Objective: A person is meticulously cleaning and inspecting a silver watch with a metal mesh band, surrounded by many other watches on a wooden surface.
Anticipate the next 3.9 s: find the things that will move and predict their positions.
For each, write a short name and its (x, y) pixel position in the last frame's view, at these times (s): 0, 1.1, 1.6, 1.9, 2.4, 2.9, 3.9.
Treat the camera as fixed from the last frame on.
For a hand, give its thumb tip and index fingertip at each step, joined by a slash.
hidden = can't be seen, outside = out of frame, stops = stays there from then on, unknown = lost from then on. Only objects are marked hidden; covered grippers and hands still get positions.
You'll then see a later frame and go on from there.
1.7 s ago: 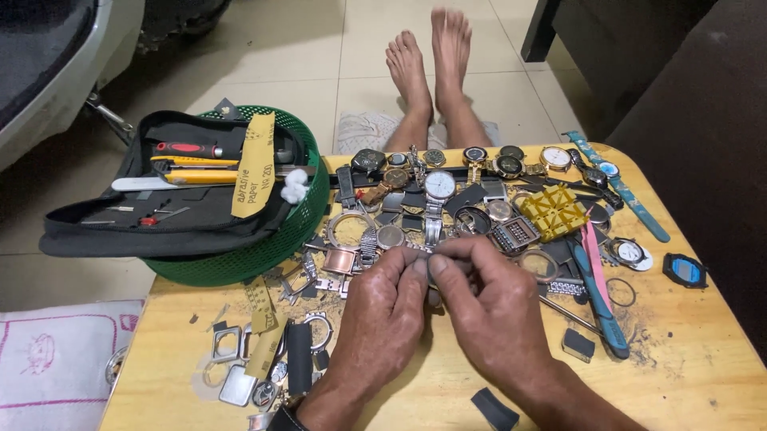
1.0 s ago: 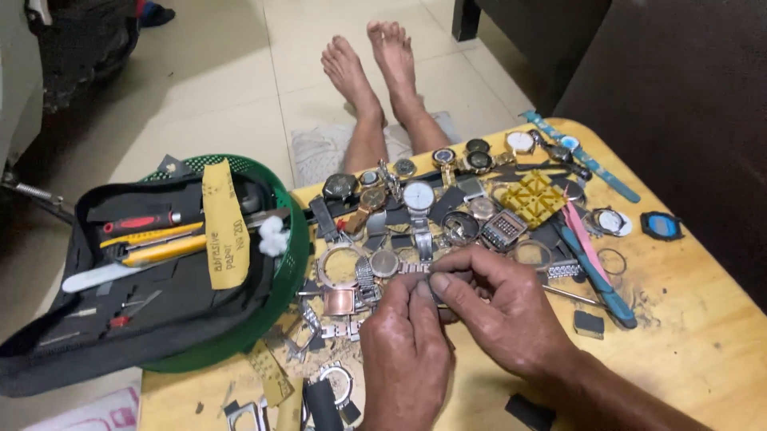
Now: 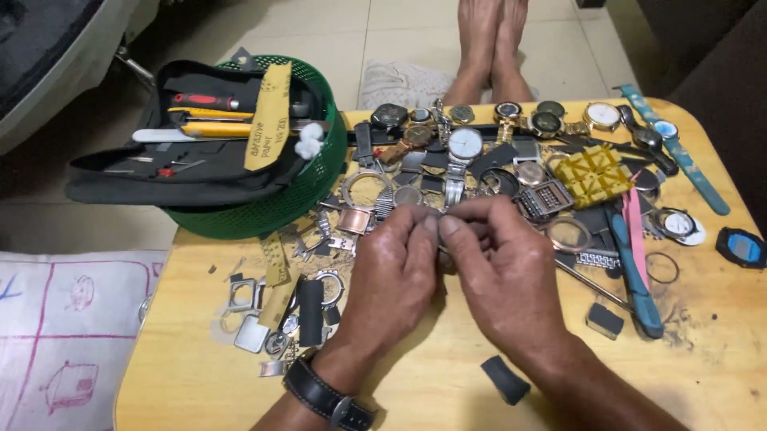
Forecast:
silver watch with metal mesh band: (439, 230) (457, 260) (439, 258) (444, 258) (444, 258) (438, 257) (441, 241)
small dark sandpaper piece: (441, 237) (468, 230) (446, 243) (451, 234) (451, 232) (443, 245) (452, 235)
left hand: (437, 228)/(451, 230) (456, 239)/(458, 261) (436, 225)/(443, 243) (442, 232)/(448, 254) (440, 227)/(443, 248) (433, 224)/(441, 248) (434, 228)/(441, 255)
right hand: (449, 231)/(448, 221) (474, 224)/(477, 209) (452, 239)/(455, 231) (458, 229)/(460, 223) (460, 234)/(459, 222) (450, 238)/(449, 232) (460, 226)/(462, 220)

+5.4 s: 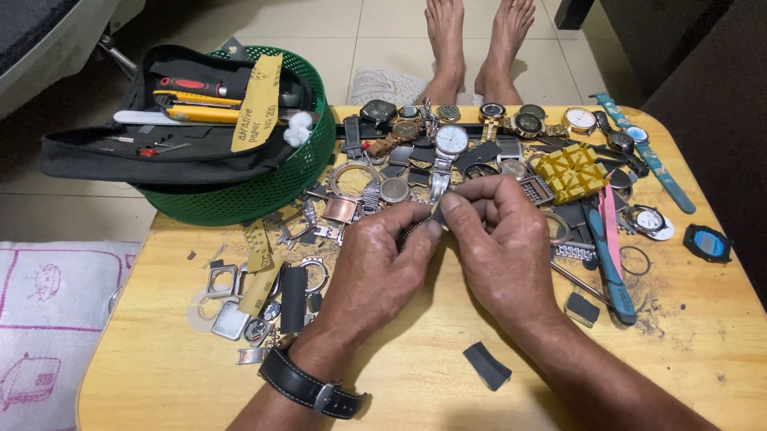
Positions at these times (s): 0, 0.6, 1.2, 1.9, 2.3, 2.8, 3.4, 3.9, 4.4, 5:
silver watch with metal mesh band: (418, 226) (424, 220) (426, 222) (429, 221) (431, 215) (430, 219) (427, 215) stops
left hand: (432, 232)/(445, 224) (435, 228)/(443, 227) (430, 229)/(443, 215) (436, 232)/(445, 223) (424, 223)/(450, 223) (427, 212)/(436, 238) (420, 208)/(424, 241) stops
right hand: (449, 208)/(454, 198) (451, 210)/(452, 196) (448, 214)/(449, 203) (448, 211)/(446, 204) (449, 206)/(454, 194) (446, 204)/(454, 187) (444, 205)/(452, 190) (447, 205)/(458, 181) (449, 203)/(459, 179) (442, 208)/(452, 184)

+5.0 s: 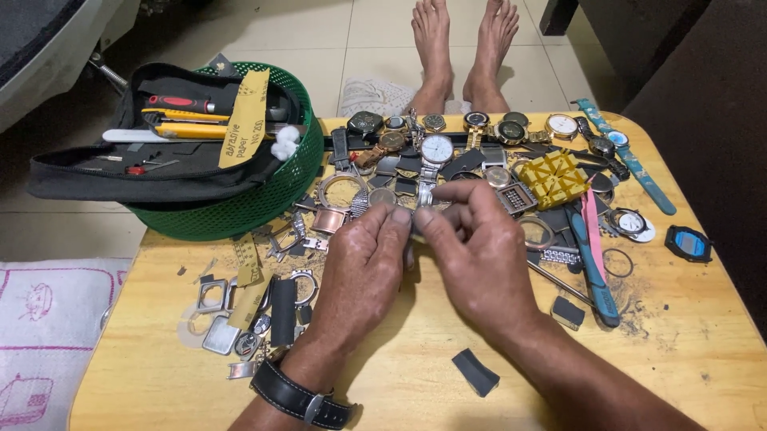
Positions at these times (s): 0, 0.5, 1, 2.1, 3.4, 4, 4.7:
left hand: (404, 218)/(411, 250) (398, 212)/(410, 240) (413, 222)/(425, 230) (393, 209)/(413, 225) (403, 219)/(410, 250) (404, 218)/(412, 247) (401, 214)/(411, 241)
right hand: (426, 218)/(436, 195) (418, 226)/(424, 202) (430, 216)/(434, 194) (420, 225)/(419, 213) (426, 227)/(429, 214) (429, 221)/(433, 211) (425, 217)/(428, 204)

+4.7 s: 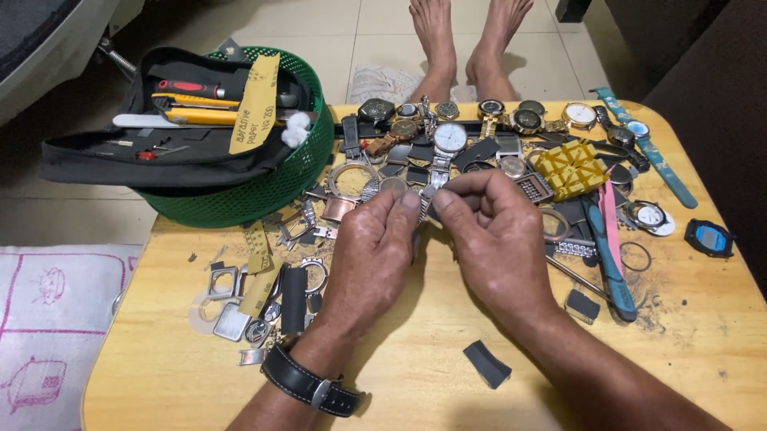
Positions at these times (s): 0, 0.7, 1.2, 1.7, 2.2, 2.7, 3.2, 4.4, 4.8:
silver watch with metal mesh band: (425, 208) (435, 225) (440, 225) (435, 221) (432, 220) (430, 217) (436, 215) stops
small dark sandpaper piece: (434, 211) (444, 215) (445, 216) (440, 223) (438, 230) (435, 231) (444, 221) stops
left hand: (414, 202)/(424, 230) (427, 227)/(435, 242) (436, 231)/(438, 248) (431, 228)/(437, 242) (427, 223)/(437, 240) (426, 224)/(439, 232) (440, 233)/(448, 245) (432, 224)/(443, 234) (435, 223)/(443, 237)
right hand: (438, 206)/(442, 192) (454, 210)/(440, 191) (450, 212)/(452, 188) (446, 217)/(449, 201) (443, 222)/(444, 210) (444, 223)/(445, 211) (447, 216)/(450, 201) (446, 218)/(448, 212) (447, 212)/(449, 209)

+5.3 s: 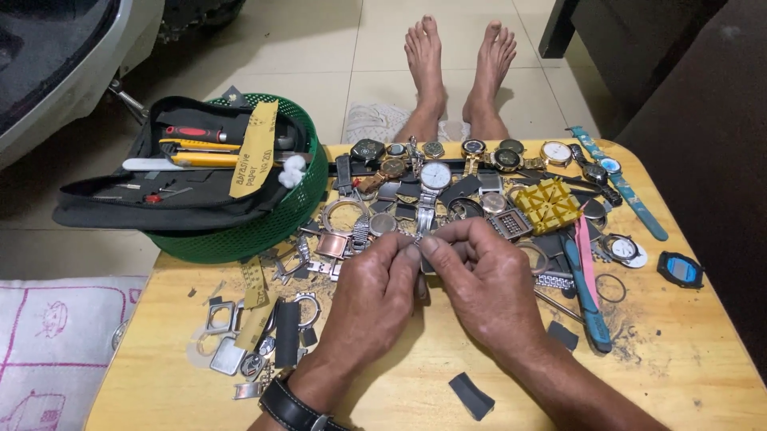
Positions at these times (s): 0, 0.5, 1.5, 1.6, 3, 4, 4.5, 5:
silver watch with metal mesh band: (419, 247) (420, 250) (422, 250) (424, 250) (420, 254) (425, 252) (419, 256) (416, 267)
small dark sandpaper piece: (427, 262) (426, 262) (429, 256) (430, 255) (425, 261) (432, 247) (424, 250) (418, 258)
right hand: (430, 251)/(432, 247) (429, 250)/(432, 245) (431, 245)/(433, 241) (434, 243)/(436, 238) (429, 252)/(431, 249) (433, 237)/(441, 228) (425, 240)/(430, 225) (419, 237)/(430, 228)

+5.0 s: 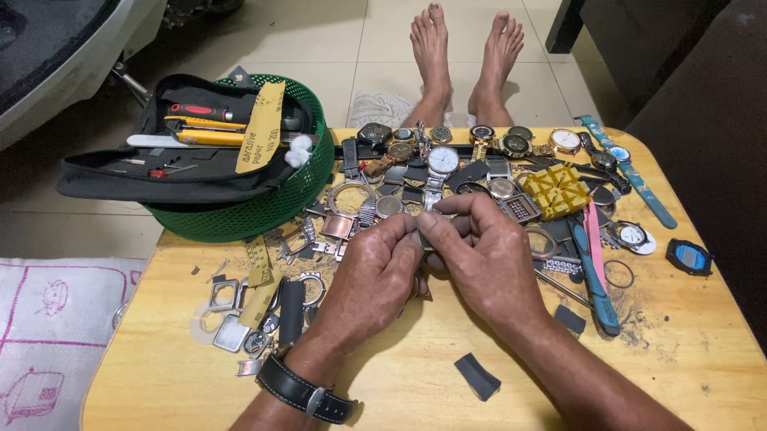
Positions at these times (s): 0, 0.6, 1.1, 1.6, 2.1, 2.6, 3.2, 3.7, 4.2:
silver watch with metal mesh band: (423, 247) (431, 253) (436, 254) (437, 254) (436, 262) (433, 253) (427, 240) stops
small dark sandpaper piece: (425, 238) (437, 231) (440, 225) (439, 227) (441, 215) (435, 226) (432, 229) (439, 227) (445, 225)
left hand: (413, 236)/(439, 241) (426, 237)/(435, 244) (424, 238)/(438, 246) (422, 236)/(439, 244) (430, 248)/(444, 247) (427, 249)/(441, 248) (427, 252)/(443, 251) (432, 254)/(444, 253) (435, 256)/(449, 256)
right hand: (426, 216)/(438, 209) (441, 212)/(451, 196) (451, 208)/(454, 201) (445, 209)/(455, 192) (435, 217)/(446, 197) (441, 212)/(449, 198) (436, 214)/(452, 191) (449, 212)/(457, 190) (446, 207)/(461, 184)

